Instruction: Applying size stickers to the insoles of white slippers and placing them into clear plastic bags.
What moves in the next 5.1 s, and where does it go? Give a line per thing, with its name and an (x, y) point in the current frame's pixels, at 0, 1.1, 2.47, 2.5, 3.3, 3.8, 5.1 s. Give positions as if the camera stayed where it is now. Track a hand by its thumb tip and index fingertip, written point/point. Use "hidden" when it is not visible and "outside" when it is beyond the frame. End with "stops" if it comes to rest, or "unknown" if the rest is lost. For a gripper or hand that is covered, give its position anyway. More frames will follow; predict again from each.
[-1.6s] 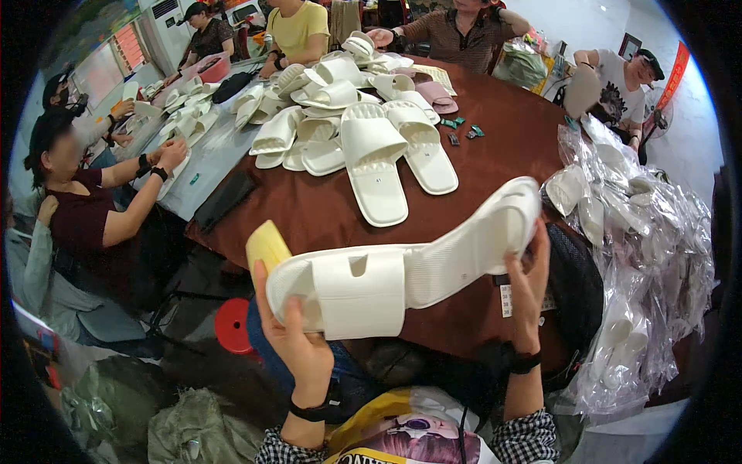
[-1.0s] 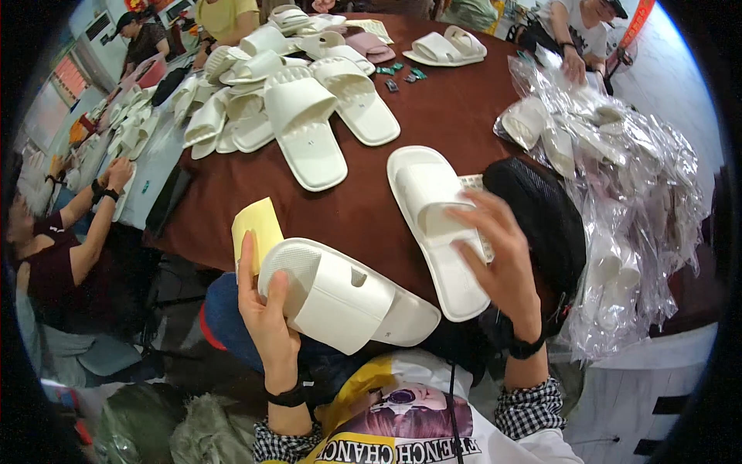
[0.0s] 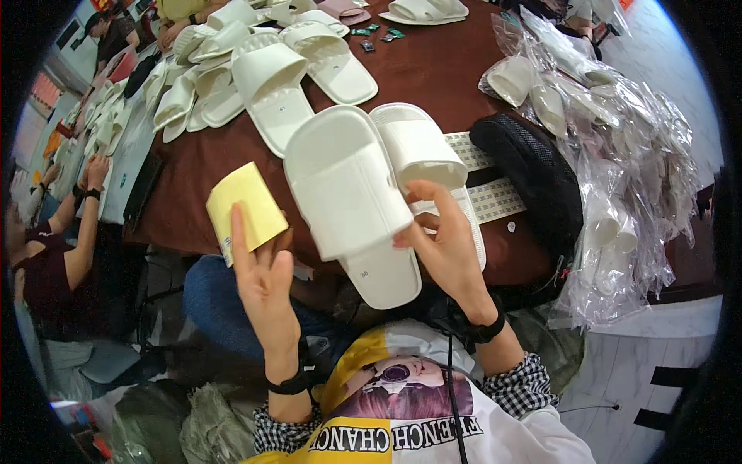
yellow sticker sheet: (246, 211) (268, 215) (270, 213) (270, 213) (279, 210) (277, 212) (273, 237)
small round size sticker: (453, 223) (453, 223) (512, 228) (511, 228) (510, 214) (509, 227) (509, 227)
small size 38 sticker: (384, 270) (329, 254) (329, 255) (328, 255) (332, 256) (329, 253) (515, 227)
left hand: (286, 249)/(237, 207) (335, 270)/(278, 207) (328, 271)/(282, 208) (326, 270)/(281, 208) (342, 276)/(288, 206) (340, 277)/(286, 206) (277, 274)/(272, 242)
right hand: (398, 229)/(400, 197) (453, 249)/(458, 218) (519, 225)/(522, 224) (521, 226)/(523, 225) (510, 217)/(514, 210) (345, 254)/(343, 245) (523, 227)/(524, 227)

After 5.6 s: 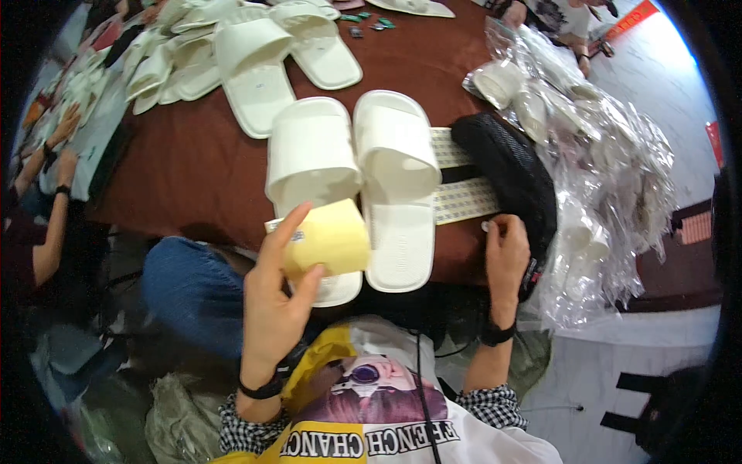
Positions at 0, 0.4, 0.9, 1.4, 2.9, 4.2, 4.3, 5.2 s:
yellow sticker sheet: (326, 239) (347, 257) (355, 265) (348, 273) (363, 280) (373, 295) stops
small size 38 sticker: hidden hidden hidden hidden (359, 265) (401, 219) stops
left hand: (315, 267)/(302, 211) (335, 280)/(320, 210) (353, 285)/(348, 236) (344, 281)/(347, 244) (349, 286)/(360, 233) (353, 302)/(375, 263) stops
right hand: (494, 223)/(498, 222) (495, 224)/(497, 218) (373, 275)/(373, 252) (361, 274)/(361, 257) (371, 271)/(375, 262) (412, 239)/(409, 225) (411, 240)/(408, 224) (412, 247)/(405, 224)

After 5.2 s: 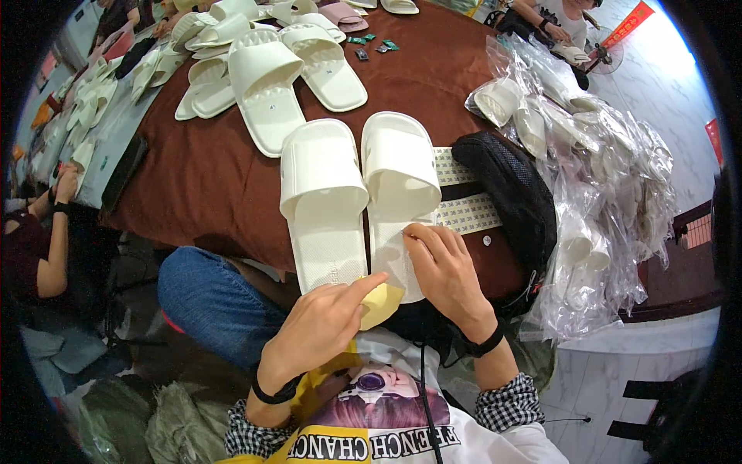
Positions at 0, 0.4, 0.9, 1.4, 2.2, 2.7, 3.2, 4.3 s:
yellow sticker sheet: (380, 304) (382, 304) (382, 304) (378, 303) (61, 295) hidden hidden (254, 124)
left hand: (363, 310)/(383, 273) (364, 310)/(384, 272) (361, 310)/(382, 270) (358, 311)/(382, 284) (135, 403)/(49, 333) unknown
right hand: (418, 260)/(412, 238) (420, 262)/(415, 237) (420, 263)/(412, 236) (410, 264)/(409, 235) (404, 267)/(409, 236) (394, 264)/(400, 236) (394, 264)/(400, 234) (423, 223)/(425, 193)

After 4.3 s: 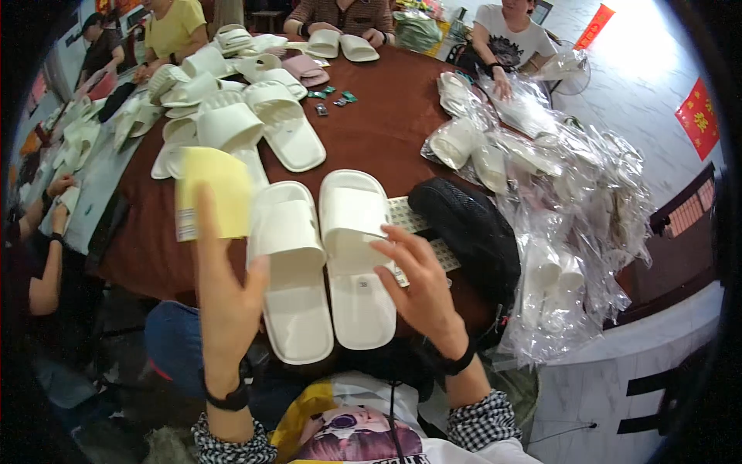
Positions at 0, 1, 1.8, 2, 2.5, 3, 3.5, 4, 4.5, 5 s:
yellow sticker sheet: (215, 195) (216, 225) (219, 266) (227, 270) (235, 271) (238, 273) (203, 276) (212, 278) (216, 278) (231, 279)
white slipper with notched strap: (290, 269) (292, 293) (298, 299) (305, 305) (336, 297) (331, 299) (315, 282) (300, 57) (248, 67) (248, 67)
white slipper with notched strap: (357, 258) (413, 278) (398, 303) (395, 322) (423, 302) (401, 311) (389, 308) (300, 95) (257, 79) (257, 79)
small size 38 sticker: (363, 283) hidden (368, 316) (365, 332) (381, 300) hidden hidden hidden hidden hidden
left hand: (238, 266)/(212, 191) (293, 277)/(223, 221) (271, 300)/(205, 258) (278, 302)/(209, 263) (290, 306)/(231, 266) (296, 310)/(229, 263) (247, 303)/(194, 269) (252, 308)/(196, 272) (253, 311)/(205, 271) (262, 314)/(221, 270)
right hand: (377, 273)/(376, 245) (441, 245)/(431, 206) (440, 283)/(456, 245) (444, 297)/(456, 264) (474, 297)/(477, 281) (434, 304)/(435, 281) (424, 307)/(423, 282) (321, 110)/(309, 98) (348, 166)/(336, 147) (448, 176)/(451, 141)

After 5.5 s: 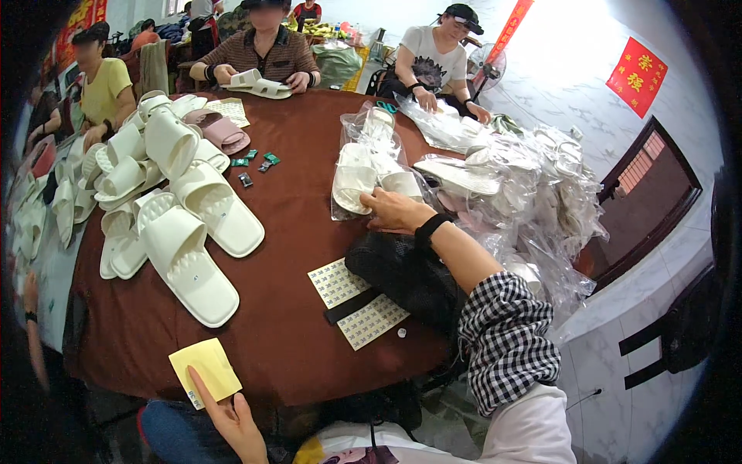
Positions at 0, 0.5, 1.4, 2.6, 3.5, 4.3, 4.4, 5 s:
yellow sticker sheet: (205, 371) (206, 370) (209, 370) (255, 368) (453, 283) (478, 280) (488, 283) (493, 336)
white slipper with bumpy insole: (354, 180) (365, 175) (297, 134) (345, 185) stops
white slipper with bumpy insole: (400, 186) (389, 172) (340, 96) (369, 207) stops
clear plastic bag: (373, 176) (377, 165) (324, 108) (507, 223) (491, 254) (494, 255) (497, 260) (493, 281)
clear bag with white slippers: (531, 281) (531, 281) (531, 281) (531, 281) (531, 281) (516, 302) (539, 297) (608, 258)
left hand: (237, 398)/(189, 367) (237, 396)/(191, 366) (242, 396)/(195, 364) (274, 398)/(240, 360) (459, 313)/(460, 286) (483, 311)/(486, 284) (493, 315)/(496, 285) (485, 363)/(486, 350)
right hand: (373, 226)/(365, 201) (391, 191)/(388, 187) (415, 53)/(407, 46) (561, 287)/(563, 279) (554, 295)/(554, 287) (551, 267)/(548, 267) (577, 277)/(573, 271) (656, 249)/(647, 240)

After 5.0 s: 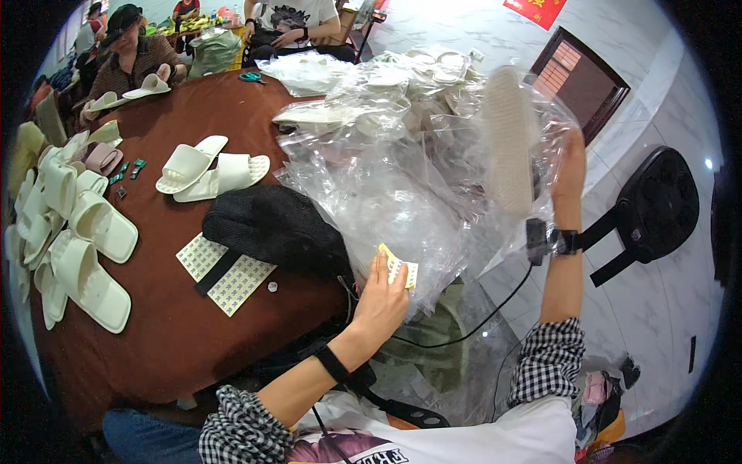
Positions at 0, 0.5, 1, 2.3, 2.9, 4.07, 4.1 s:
yellow sticker sheet: (398, 268) (378, 303) (275, 342) (128, 366) (113, 330) (135, 373) (137, 373)
white slipper with bumpy insole: (190, 164) (190, 164) (190, 164) (190, 164) (189, 350) (165, 341) (165, 341)
white slipper with bumpy insole: (226, 175) (226, 175) (226, 175) (216, 318) (211, 285) (205, 310) (207, 309)
clear bag with white slippers: (510, 151) (386, 210) (380, 219) stops
left hand: (398, 299)/(396, 284) (389, 351)/(383, 317) (304, 382)/(285, 338) (172, 376)/(120, 361) (156, 354)/(105, 323) (178, 383)/(126, 362) (180, 384)/(129, 363)
right hand: (572, 130)/(557, 122) (399, 228)/(399, 204) (243, 172)/(242, 156) (208, 332)/(170, 289) (215, 280)/(163, 271) (227, 339)/(223, 336) (226, 338)/(224, 337)

